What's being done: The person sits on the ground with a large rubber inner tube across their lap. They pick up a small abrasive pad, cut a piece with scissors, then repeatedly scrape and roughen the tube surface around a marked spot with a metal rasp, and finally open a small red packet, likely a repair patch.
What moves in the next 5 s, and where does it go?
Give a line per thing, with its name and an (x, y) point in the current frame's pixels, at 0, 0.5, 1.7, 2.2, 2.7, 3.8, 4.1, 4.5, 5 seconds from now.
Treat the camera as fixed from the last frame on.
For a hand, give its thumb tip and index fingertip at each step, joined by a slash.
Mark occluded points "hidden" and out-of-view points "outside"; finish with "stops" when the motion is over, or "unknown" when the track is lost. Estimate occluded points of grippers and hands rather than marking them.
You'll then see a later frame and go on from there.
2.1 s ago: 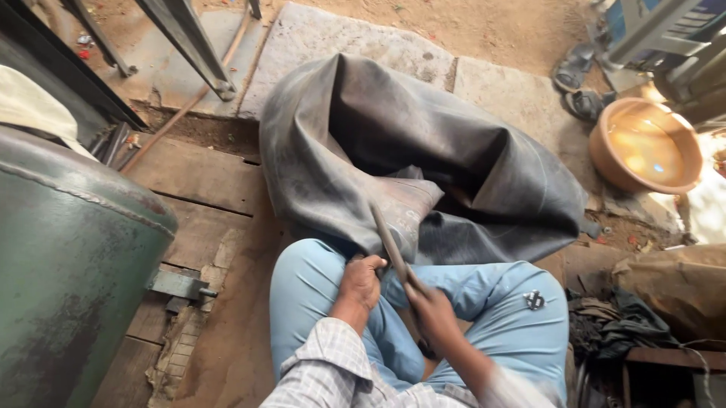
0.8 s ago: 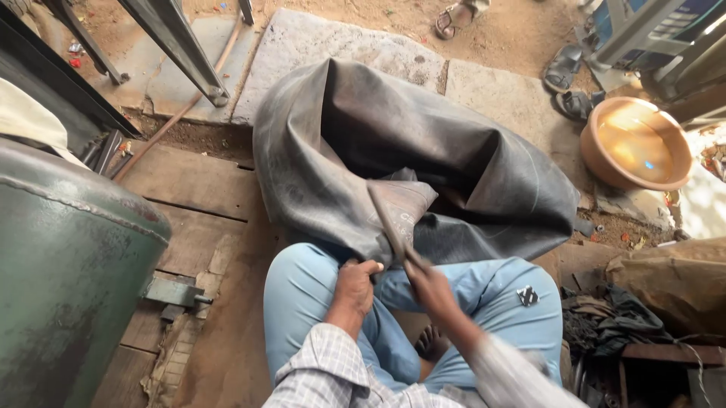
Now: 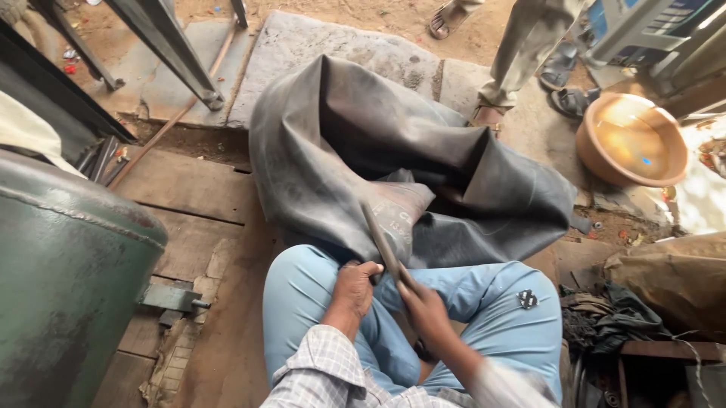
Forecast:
long metal rasp: (386, 252) (386, 260) (383, 219) (384, 225) (392, 235) (393, 230) (414, 269) (405, 224) (401, 214)
right hand: (402, 287)/(400, 281) (402, 296)/(403, 279) (398, 251)/(397, 236) (399, 259)/(399, 244) (405, 270)/(407, 254) (406, 261)/(404, 246) (433, 309)/(430, 292) (416, 254)/(416, 240) (411, 243)/(412, 227)

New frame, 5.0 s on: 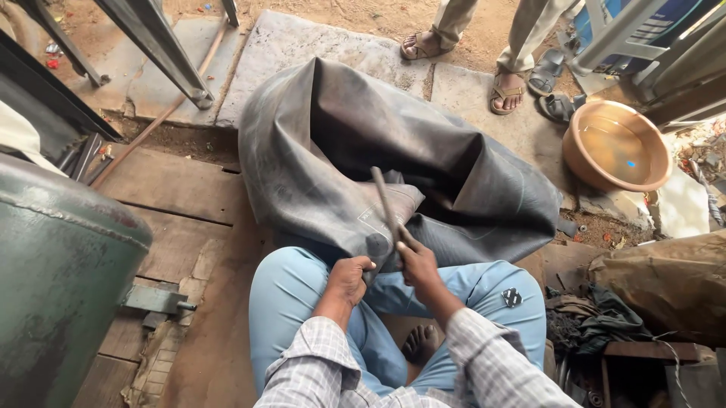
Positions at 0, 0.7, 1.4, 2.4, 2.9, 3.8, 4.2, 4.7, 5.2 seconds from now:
long metal rasp: (390, 215) (403, 273) (384, 267) (393, 277) (395, 275) (377, 227) (371, 219) (376, 225) (379, 236)
left hand: (372, 263)/(374, 260) (371, 262)/(370, 261) (367, 261)/(366, 258) (365, 258)/(363, 250) (363, 258)/(359, 242) (363, 263)/(364, 256) stops
right hand: (399, 245)/(401, 228) (418, 304)/(416, 285) (397, 301)/(396, 284) (408, 312)/(403, 294) (415, 308)/(411, 290) (392, 262)/(389, 254) (386, 250)/(382, 236) (390, 256)/(387, 241) (391, 262)/(388, 249)

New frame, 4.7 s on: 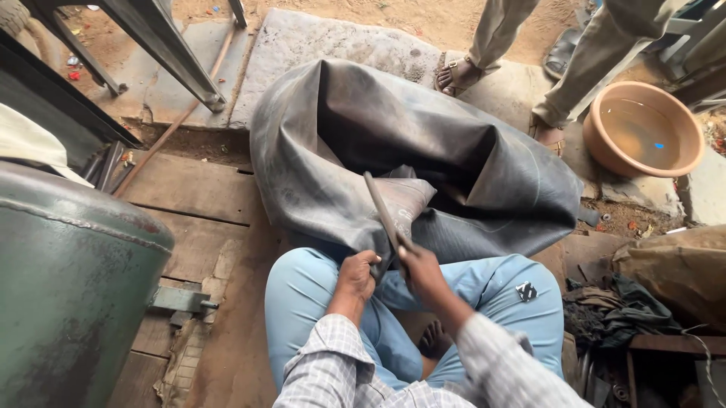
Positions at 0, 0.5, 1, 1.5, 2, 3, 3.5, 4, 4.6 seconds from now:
long metal rasp: (386, 220) (389, 231) (398, 244) (401, 255) (403, 272) (408, 281) (411, 282) (406, 256) (411, 268)
right hand: (401, 251)/(398, 235) (402, 257)/(399, 243) (412, 277)/(409, 265) (417, 292)/(414, 276) (418, 308)/(412, 292) (431, 313)/(424, 300) (433, 317)/(429, 298) (426, 289)/(423, 283) (433, 305)/(428, 288)

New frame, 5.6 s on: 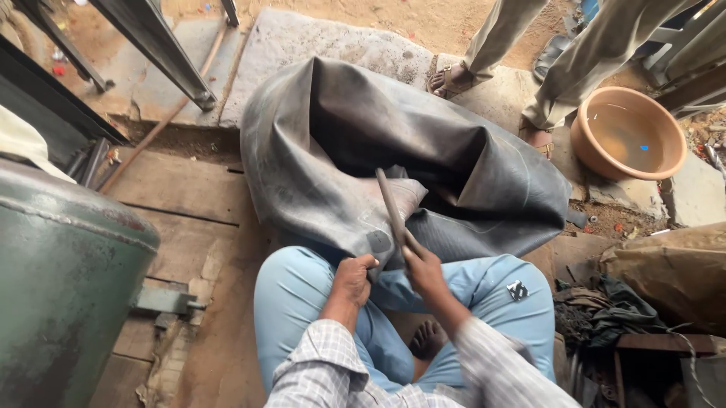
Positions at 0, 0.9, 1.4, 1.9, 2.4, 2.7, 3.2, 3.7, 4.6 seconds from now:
long metal rasp: (396, 220) (382, 232) (389, 256) (396, 262) (400, 273) (394, 212) (389, 218) (425, 242) (439, 263)
small black and white repair patch: (516, 291) (516, 291) (516, 291) (516, 291) (516, 291) (516, 291) (516, 291) (516, 291) (527, 281)
left hand: (375, 260)/(374, 260) (374, 258)/(374, 256) (373, 262)/(372, 263) (373, 261)/(372, 261) (372, 260)/(371, 258) (372, 261)/(371, 259) (373, 264)/(373, 262) (362, 239)/(375, 243) (354, 239)/(368, 239)
right hand: (405, 249)/(405, 233) (398, 264)/(396, 251) (405, 288)/(403, 288) (412, 298)/(410, 282) (418, 305)/(414, 288) (404, 239)/(403, 232) (402, 244)/(404, 232) (438, 276)/(455, 281) (510, 287)/(524, 276)

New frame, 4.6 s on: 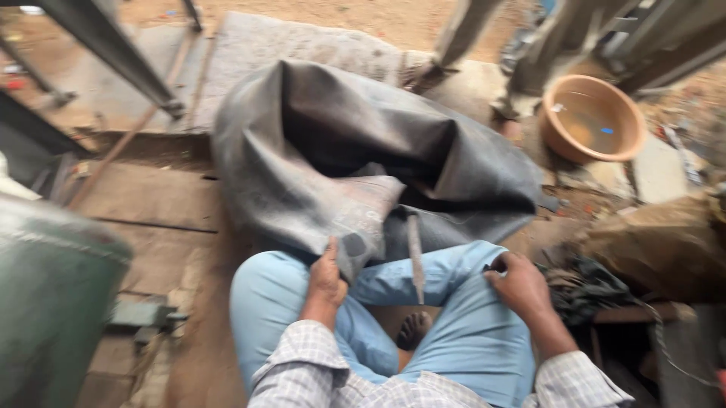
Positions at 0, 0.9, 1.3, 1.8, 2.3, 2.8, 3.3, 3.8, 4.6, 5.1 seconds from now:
small black and white repair patch: (497, 265) (369, 237) (366, 238) (367, 235) (364, 239) (357, 244) stops
left hand: (328, 238)/(344, 237) (334, 236)/(353, 238) (332, 234)/(348, 236) (336, 237)/(349, 235) (337, 236)/(350, 236) (335, 237)/(348, 235) (342, 239)/(349, 242) (336, 237)/(347, 241) (355, 246)/(355, 244) (353, 247)/(350, 246)
right hand: (482, 272)/(495, 262) (376, 236)/(371, 232) (373, 234)/(368, 227) (378, 233)/(374, 233) (376, 239)/(374, 238) (368, 244)/(376, 234) (367, 243)/(375, 233) (368, 244)/(376, 233) (370, 245)/(377, 235) (376, 242)/(375, 238)

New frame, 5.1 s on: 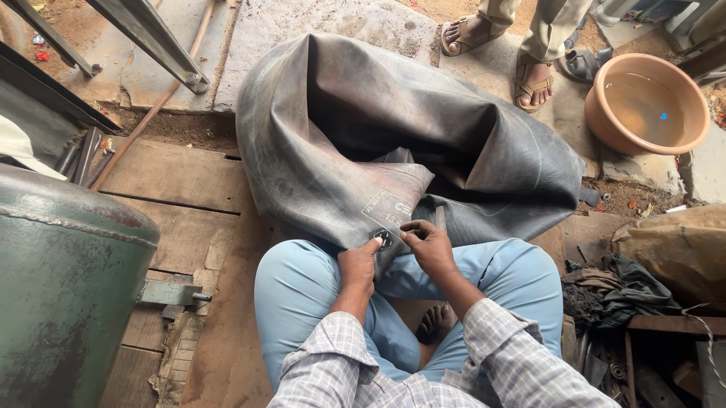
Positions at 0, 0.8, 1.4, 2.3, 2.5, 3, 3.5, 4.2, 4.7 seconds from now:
long metal rasp: (442, 247) (442, 247) (442, 247) (451, 212) (406, 241) (392, 232) (392, 238) (389, 202) (387, 203)
small black and white repair patch: (382, 238) (382, 237) (524, 265) (526, 273) stops
left hand: (379, 239)/(376, 237) (349, 226)/(365, 227) (354, 224)/(369, 229) (381, 248)/(389, 242) stops
right hand: (403, 234)/(402, 230) (384, 243)/(383, 226) (529, 258)/(527, 252) (458, 254)/(449, 253) (427, 272)/(418, 263) (408, 258)/(404, 242) (409, 267)/(405, 250) (401, 232)/(401, 215) (400, 235)/(393, 230)

